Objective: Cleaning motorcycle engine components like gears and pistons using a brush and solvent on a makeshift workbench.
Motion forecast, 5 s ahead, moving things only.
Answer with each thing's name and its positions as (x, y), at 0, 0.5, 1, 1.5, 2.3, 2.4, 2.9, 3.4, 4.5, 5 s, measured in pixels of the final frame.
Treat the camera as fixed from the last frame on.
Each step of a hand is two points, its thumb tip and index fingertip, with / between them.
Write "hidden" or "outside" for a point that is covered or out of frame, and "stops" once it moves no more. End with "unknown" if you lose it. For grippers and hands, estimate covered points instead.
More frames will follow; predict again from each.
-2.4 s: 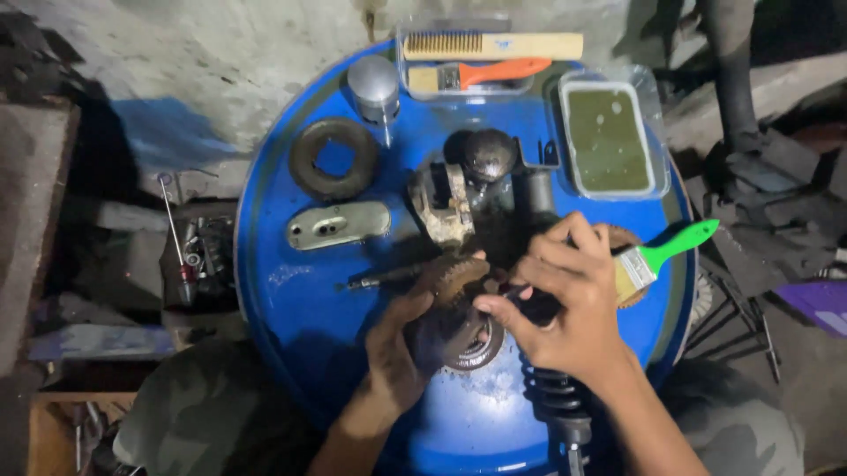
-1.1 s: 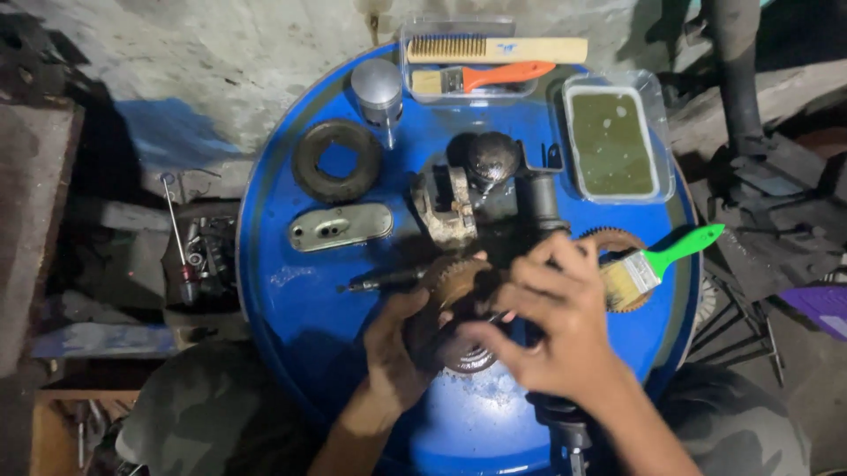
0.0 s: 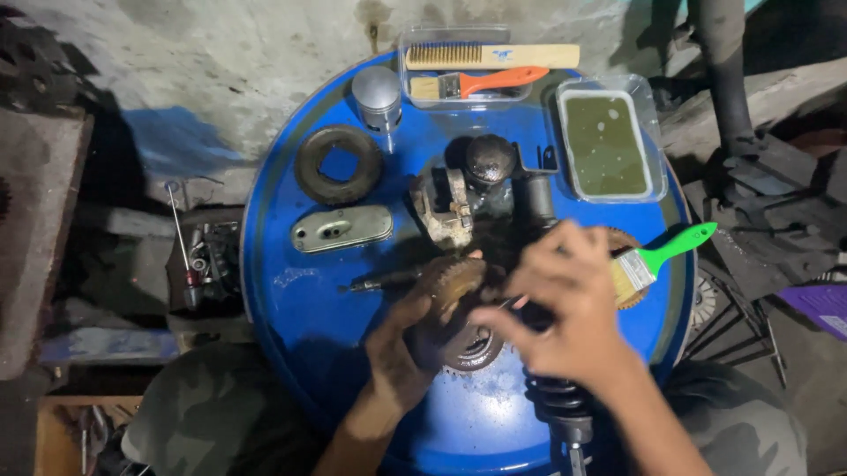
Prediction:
small black scrubbing brush: (506, 305) (502, 316) (526, 277) (503, 304) (496, 310) (496, 310) (495, 310) (495, 310) (536, 273) (515, 289)
left hand: (428, 302)/(469, 258) (435, 304)/(475, 256) (424, 301)/(468, 251) (409, 305)/(451, 259) (426, 308)/(457, 256) (427, 310)/(457, 258) (427, 310)/(458, 261) (425, 308)/(460, 260) (422, 322)/(453, 261) (432, 322)/(463, 267)
right hand: (471, 313)/(504, 299) (472, 313)/(517, 306) (485, 287)/(530, 291) (465, 314)/(499, 302) (459, 321)/(494, 311) (459, 321)/(493, 310) (459, 321)/(488, 309) (458, 321)/(483, 307) (504, 274)/(547, 282) (482, 293)/(517, 298)

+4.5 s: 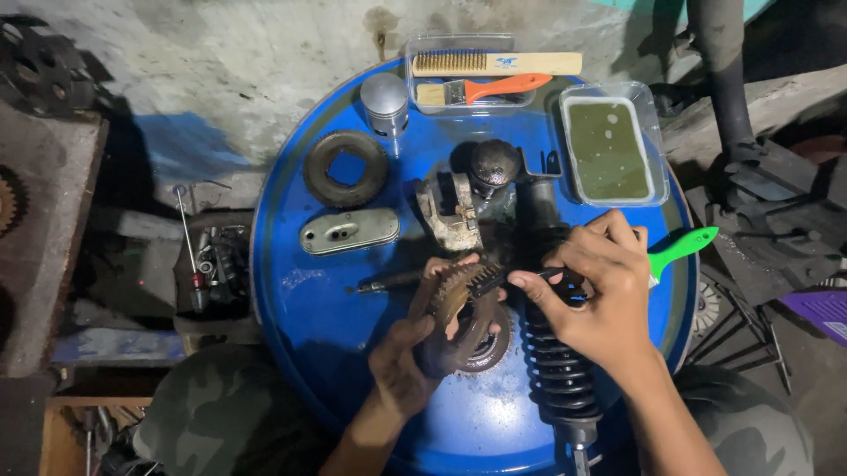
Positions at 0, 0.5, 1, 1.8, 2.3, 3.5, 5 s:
small black scrubbing brush: (540, 274) (519, 288) (515, 293) (500, 312) (544, 272) (534, 284) (502, 317)
left hand: (429, 320)/(458, 261) (439, 319)/(469, 267) (438, 320)/(468, 267) (435, 315)/(464, 260) (444, 329)/(476, 265) (471, 319)/(479, 273) (412, 351)/(437, 313)
right hand: (508, 274)/(551, 283) (487, 291)/(521, 298) (483, 296)/(517, 301) (466, 321)/(506, 322) (511, 275)/(552, 282) (492, 298)/(535, 295) (460, 324)/(510, 322)

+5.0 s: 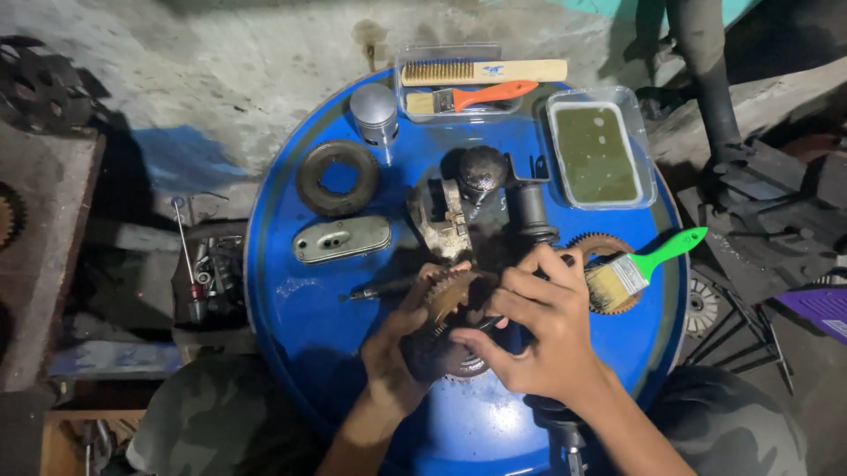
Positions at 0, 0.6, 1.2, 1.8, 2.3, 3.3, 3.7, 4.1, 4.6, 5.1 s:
rusty toothed gear: (443, 317) (439, 324) (455, 318) (450, 315) (436, 340) (435, 338) (446, 335) (447, 326) (451, 334) (439, 327)
small black scrubbing brush: (487, 324) (488, 335) (499, 248) (505, 249) (480, 288) (480, 297) (486, 297) (488, 283) (491, 277) (483, 276)
left hand: (399, 361)/(423, 322) (417, 316)/(459, 279) (407, 285)/(474, 263) (406, 285)/(455, 259) (383, 325)/(437, 267) (388, 325)/(436, 285) (397, 317)/(437, 283) (403, 302)/(448, 275) (409, 299)/(464, 280) (382, 299)/(433, 269)
right hand: (446, 333)/(496, 329) (448, 347)/(496, 333) (463, 279)/(501, 240) (466, 274)/(510, 261) (439, 315)/(485, 291) (445, 305)/(495, 300) (445, 322)/(492, 305) (445, 302)/(498, 300) (456, 298)/(501, 288) (440, 289)/(483, 305)

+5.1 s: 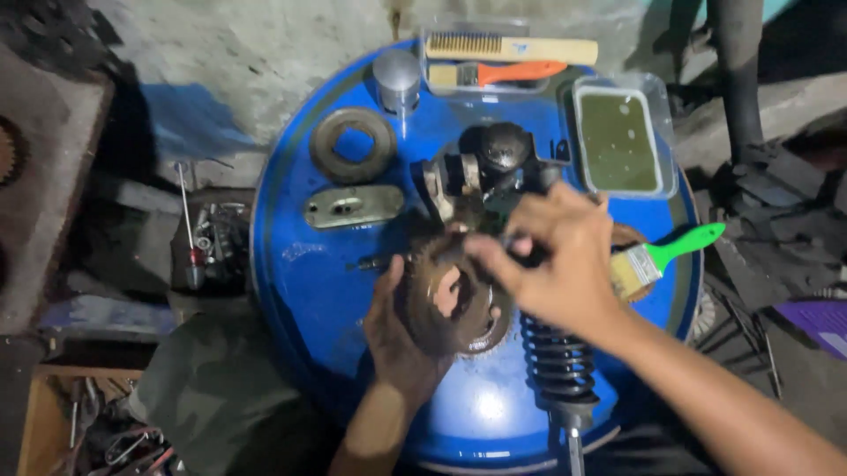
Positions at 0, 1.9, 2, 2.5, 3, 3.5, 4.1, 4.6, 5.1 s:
rusty toothed gear: (451, 292) (419, 283) (425, 285) (449, 288) (468, 300) (457, 301) (454, 298) (460, 299) (466, 300)
small black scrubbing brush: (506, 239) (739, 186) (764, 181) (672, 171) (519, 238) (501, 269) (513, 240) (513, 254) (505, 261)
left hand: (396, 259)/(449, 234) (350, 256)/(438, 218) (358, 254)/(446, 214) (392, 267)/(461, 226) (420, 264)/(484, 236) (405, 270)/(466, 231) (405, 271)/(463, 237) (408, 267)/(469, 237) (422, 259)/(483, 250)
right hand: (461, 248)/(502, 270) (710, 183)/(781, 189) (726, 172)/(778, 178) (652, 164)/(681, 169) (488, 249)/(519, 255) (465, 265)/(486, 269) (474, 251)/(508, 274) (470, 267)/(510, 285) (463, 280)/(513, 287)

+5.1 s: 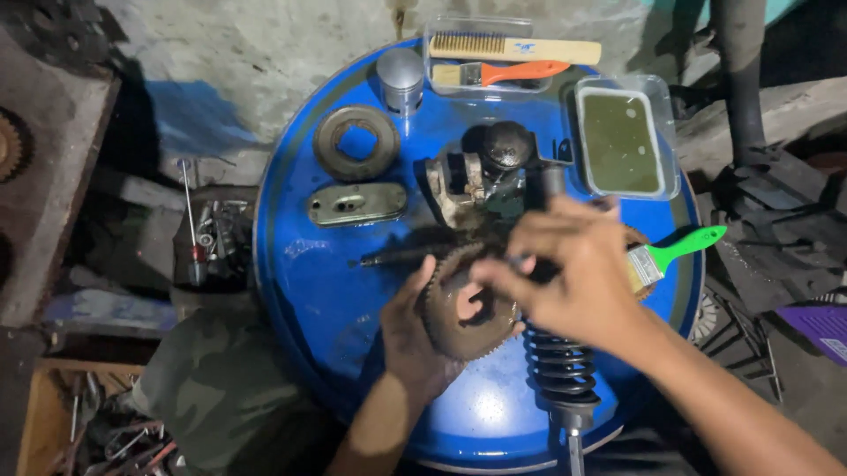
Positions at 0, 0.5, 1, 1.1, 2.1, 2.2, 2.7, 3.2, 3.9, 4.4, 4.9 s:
rusty toothed gear: (470, 301) (458, 289) (457, 287) (460, 285) (475, 240) (474, 234) (485, 238) (476, 241) stops
small black scrubbing brush: (510, 262) (508, 241) (511, 241) (514, 236) (546, 229) (544, 230) (546, 214) (516, 223) (508, 206) (500, 244) (513, 218)
left hand: (426, 259)/(487, 251) (404, 259)/(467, 230) (412, 258)/(468, 241) (417, 263)/(454, 242) (481, 204)/(471, 219) (481, 188)/(474, 202) (474, 207)/(477, 193) (445, 300)/(488, 188) (432, 288)/(494, 190) (430, 278)/(492, 189) (449, 235)/(489, 182)
right hand: (467, 280)/(517, 288) (504, 253)/(527, 251) (508, 260)/(491, 228) (516, 253)/(503, 218) (554, 241)/(544, 217) (547, 239)/(534, 215) (546, 226)/(536, 209) (513, 232)/(505, 222) (491, 226)/(496, 223) (491, 250)/(493, 248) (498, 234)/(505, 230)

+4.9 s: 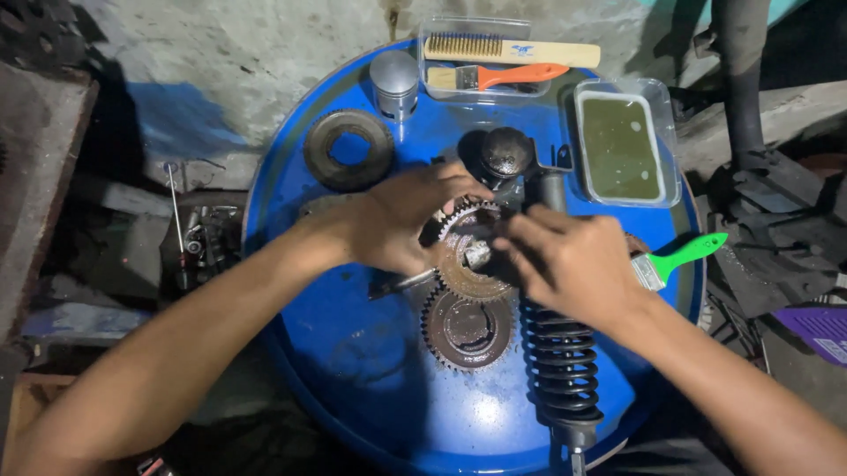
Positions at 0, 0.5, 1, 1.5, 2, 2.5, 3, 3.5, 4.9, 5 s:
small black scrubbing brush: (516, 233) (498, 259) (509, 227) (510, 242) (593, 169) (640, 155) (523, 231) (506, 260) (499, 262) (495, 231)
left hand: (450, 251)/(491, 196) (453, 212)/(462, 214) (459, 206)/(452, 216) (460, 217)/(457, 207) (468, 250)/(461, 210) (450, 238)/(460, 208) (449, 210)/(457, 206) stops
right hand: (500, 250)/(507, 245) (491, 269)/(493, 266) (492, 252)/(491, 248) (492, 265)/(490, 260) (600, 181)/(583, 179) (624, 170)/(621, 155) (510, 257)/(507, 258) (499, 270)/(511, 282) (485, 276)/(503, 284) (485, 264)/(500, 272)

